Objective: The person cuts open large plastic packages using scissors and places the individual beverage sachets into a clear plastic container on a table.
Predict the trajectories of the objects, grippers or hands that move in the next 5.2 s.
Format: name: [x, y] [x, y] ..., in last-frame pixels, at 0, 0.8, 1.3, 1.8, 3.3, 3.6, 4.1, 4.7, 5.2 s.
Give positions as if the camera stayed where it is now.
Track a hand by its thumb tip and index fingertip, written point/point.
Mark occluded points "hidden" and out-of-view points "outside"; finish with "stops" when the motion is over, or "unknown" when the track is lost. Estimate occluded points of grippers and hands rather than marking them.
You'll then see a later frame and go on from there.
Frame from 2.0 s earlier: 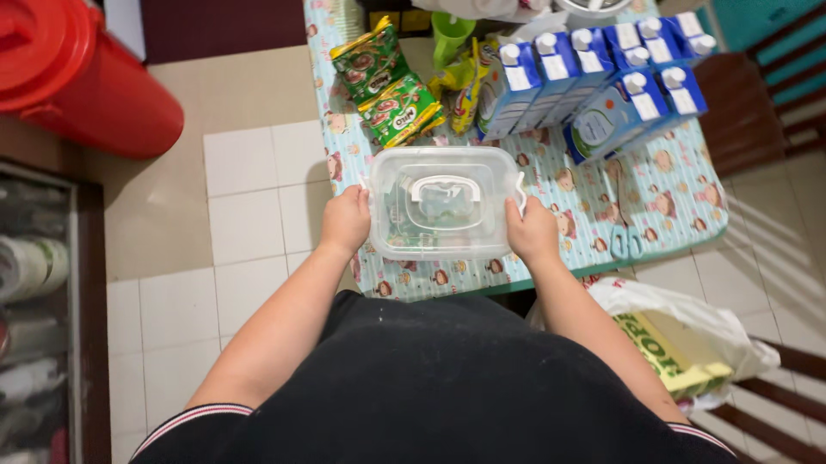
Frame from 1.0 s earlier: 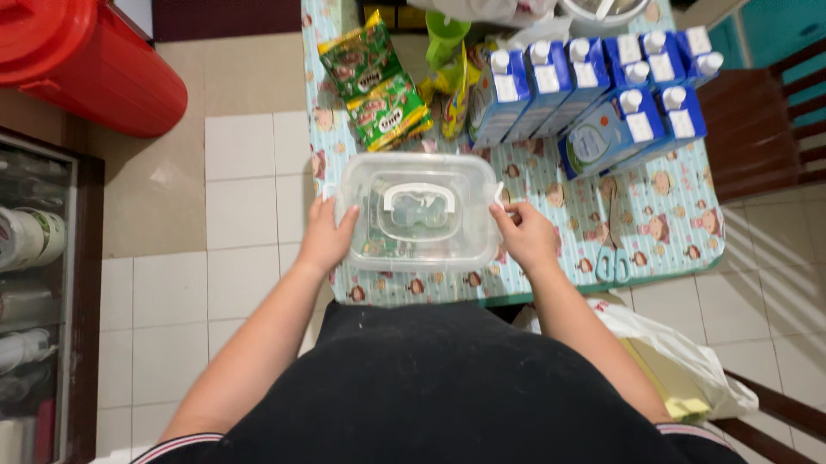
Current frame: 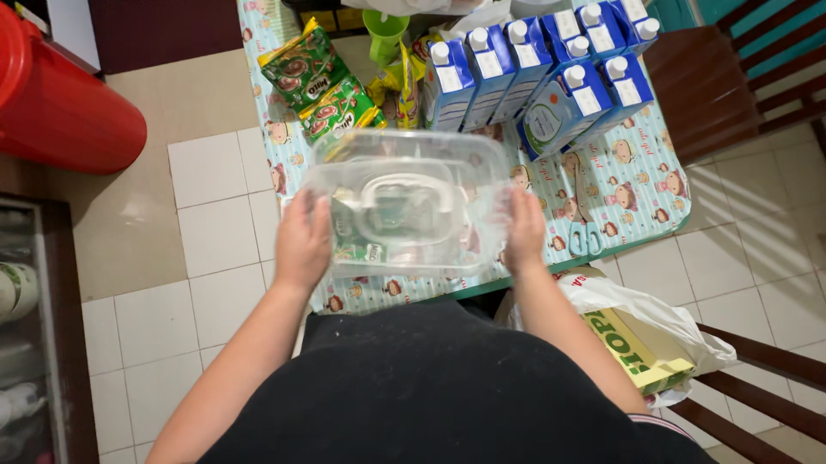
clear plastic container: [394, 217] [394, 217] [394, 217] [394, 217] [373, 210] [374, 218] [370, 224] stops
clear plastic lid with white handle: [408, 204] [528, 204] [510, 214] stops
small green tea packets: hidden [343, 199] [385, 195] [522, 188] [512, 211] stops
small bunch of green Milo sachets: [368, 232] [368, 232] [368, 232] [368, 232] [355, 243] [361, 244] [384, 212] [527, 151] [501, 165]
left hand: [324, 200]/[313, 186] [341, 223]/[355, 195] [369, 209]/[368, 190] [404, 191]/[399, 184] [343, 242]/[355, 225] [344, 273]/[352, 246] [367, 231]/[378, 212] [481, 178]/[449, 127] [454, 195]/[446, 182]
right hand: [518, 195]/[508, 192] [526, 255]/[503, 231] [489, 265]/[491, 240] [537, 186]/[545, 182] [412, 223]/[411, 204] [405, 227]/[406, 204] [413, 228]/[427, 184] [518, 169]/[539, 135] [517, 172]/[534, 158]

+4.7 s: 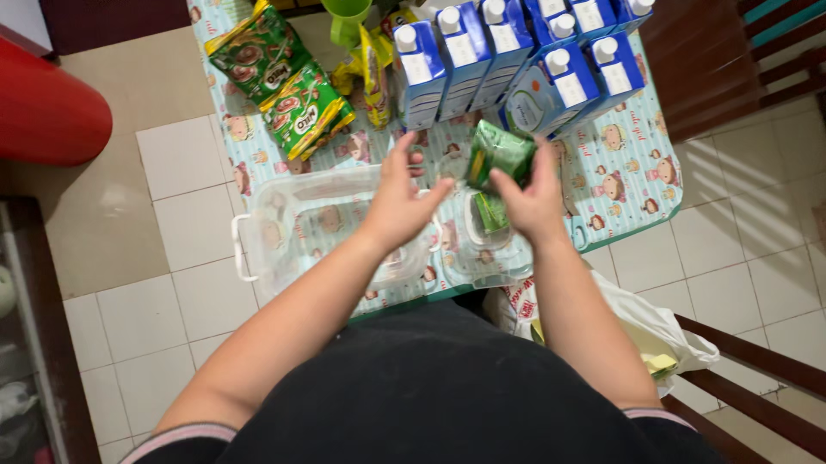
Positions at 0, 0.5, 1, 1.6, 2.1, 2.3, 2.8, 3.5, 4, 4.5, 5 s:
small bunch of green Milo sachets: [501, 156] [481, 159] stops
scissors with light blue handles: [573, 219] [573, 219] [565, 213] [561, 210] [462, 256] [398, 258] [351, 246] [201, 200] [251, 218] [267, 176] [218, 142]
long strip of green Milo packs: [281, 84] [281, 84] [281, 84] [281, 84] [272, 74] [279, 87] [270, 97] [282, 92] [284, 94] [268, 85] [234, 18]
left hand: [451, 186]/[413, 129] [424, 202]/[417, 186] [449, 209]/[447, 192] [348, 159]/[347, 149] [311, 150]/[284, 90] [274, 116]/[281, 105] [227, 81]/[227, 73] [288, 112]/[302, 96] [289, 89]/[310, 73] [280, 86]/[300, 75] [245, 12]/[275, 8]
right hand: [493, 173]/[517, 134] [499, 165]/[517, 149] [555, 232]/[577, 222] [568, 226]/[580, 221] [471, 288]/[488, 263] [405, 298]/[425, 265] [348, 304]/[367, 259] [171, 231]/[217, 210] [224, 246]/[257, 231] [232, 198]/[287, 185] [173, 178]/[213, 181]

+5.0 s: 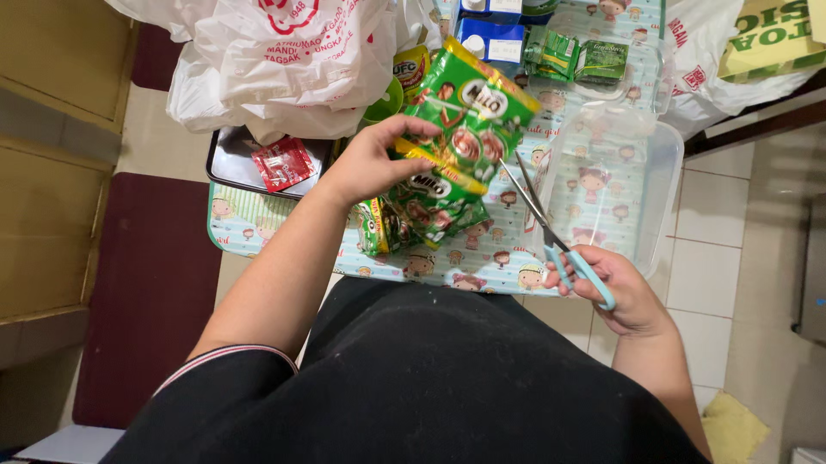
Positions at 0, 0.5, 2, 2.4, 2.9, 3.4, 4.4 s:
scissors with light blue handles: [550, 236] [529, 253] [512, 249] [509, 246] [502, 244] [498, 237] [695, 180]
long strip of green Milo packs: [439, 174] [436, 188] [434, 205] [430, 209] [427, 208] [409, 209] [452, 214]
left hand: [425, 167]/[432, 138] [426, 183]/[449, 136] [440, 201]/[467, 153] [440, 203]/[470, 162] [429, 194]/[467, 164] [425, 191]/[456, 149] [570, 169]/[578, 160]
right hand: [577, 284]/[558, 266] [573, 302]/[544, 278] [529, 276]/[524, 272] [521, 271]/[522, 272] [510, 265]/[514, 265] [515, 265]/[521, 265] [637, 221]/[659, 200]

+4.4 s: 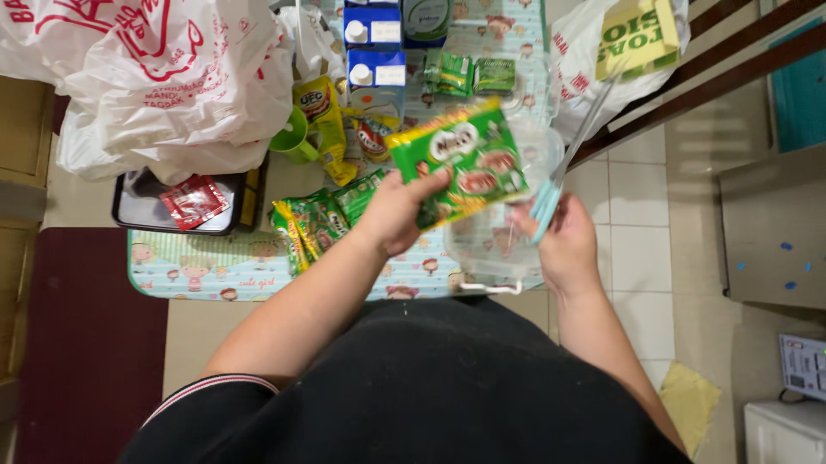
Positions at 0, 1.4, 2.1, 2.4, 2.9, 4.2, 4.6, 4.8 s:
scissors with light blue handles: [559, 174] [494, 223] [492, 224] [489, 216] [492, 210] [537, 187] [571, 196] [552, 206]
green Milo twin pack: [457, 162] [440, 139] [439, 146] [449, 159] [462, 166] [417, 203] [508, 207] [496, 215]
left hand: [447, 177]/[456, 167] [431, 157]/[436, 138] [434, 164]/[438, 145] [446, 175]/[451, 157] [456, 186]/[458, 164] [429, 201]/[428, 197] [498, 199]/[503, 189] [488, 218]/[490, 201]
right hand: [519, 216]/[536, 195] [514, 262]/[500, 250] [508, 259]/[499, 252] [500, 249]/[494, 247] [500, 240]/[497, 241] [534, 210]/[531, 215] [564, 216]/[562, 220] [549, 224]/[543, 226]

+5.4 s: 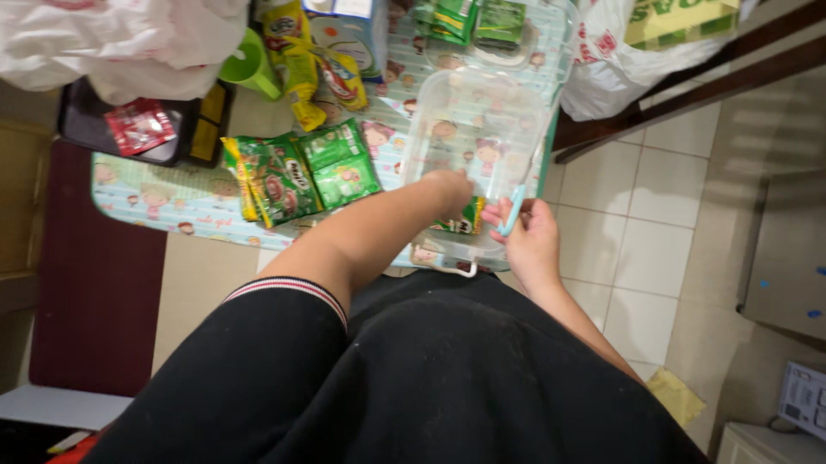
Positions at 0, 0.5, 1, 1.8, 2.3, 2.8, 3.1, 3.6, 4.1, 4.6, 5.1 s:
scissors with light blue handles: [521, 184] [436, 186] [364, 197] [438, 218] [414, 230] [395, 217] [386, 212] [377, 211] [377, 217] [384, 219] [374, 218]
long strip of green Milo packs: [302, 173] [317, 170] [327, 173] [318, 144] [317, 151] [315, 164] [316, 164] [308, 166] [301, 171] [295, 177] [289, 184]
green Milo twin pack: [458, 214] [426, 212] stops
left hand: [456, 223]/[465, 189] [310, 162]/[311, 155] [253, 163]/[257, 147] [233, 105]/[259, 21] [252, 109]/[285, 71] [245, 135]/[286, 62] [249, 139]/[291, 68] [246, 142]/[286, 72] [244, 149]/[285, 78] unknown
right hand: [505, 200]/[505, 204] [428, 212]/[432, 212] [356, 223]/[364, 222] [455, 254]/[451, 249] [444, 275]/[431, 254] [419, 264]/[413, 243] [406, 256]/[403, 240] [397, 255]/[395, 238] [393, 261]/[396, 247] [393, 258]/[402, 255] [380, 254]/[392, 252]

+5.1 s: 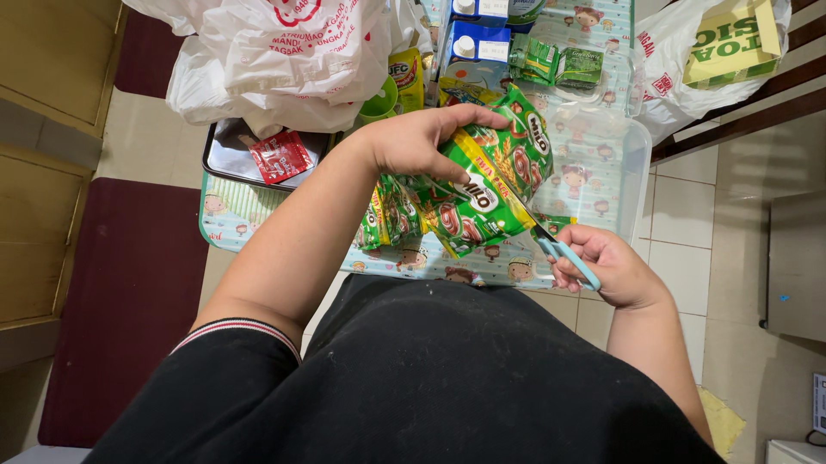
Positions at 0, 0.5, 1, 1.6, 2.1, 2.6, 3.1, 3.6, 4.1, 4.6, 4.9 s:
scissors with light blue handles: [539, 231] [533, 235] [528, 235] [522, 232] [563, 230] [601, 236] [627, 215] [620, 209] [603, 215] stops
long strip of green Milo packs: [454, 204] [457, 208] [452, 209] [450, 214] [436, 196] stops
green Milo twin pack: hidden hidden hidden hidden [478, 122] [545, 124] [578, 136] [582, 131] [579, 129] [593, 139] [593, 141]
left hand: [464, 185]/[509, 128] [469, 198]/[517, 142] [458, 182]/[509, 147] [458, 191]/[517, 147] [478, 124]/[453, 96] [546, 132]/[538, 112] [587, 130]/[586, 127] [578, 127]/[578, 129] [569, 128]/[568, 133] [582, 141]/[586, 141] [585, 144]/[588, 145]
right hand: [554, 263]/[557, 261] [541, 258]/[546, 259] [536, 259]/[542, 259] [537, 259]/[547, 259] [591, 270]/[573, 264] [640, 288]/[603, 272] [657, 257]/[615, 243] [646, 253]/[609, 241] [617, 252]/[600, 250] [609, 247]/[596, 246] [605, 244]/[591, 245]

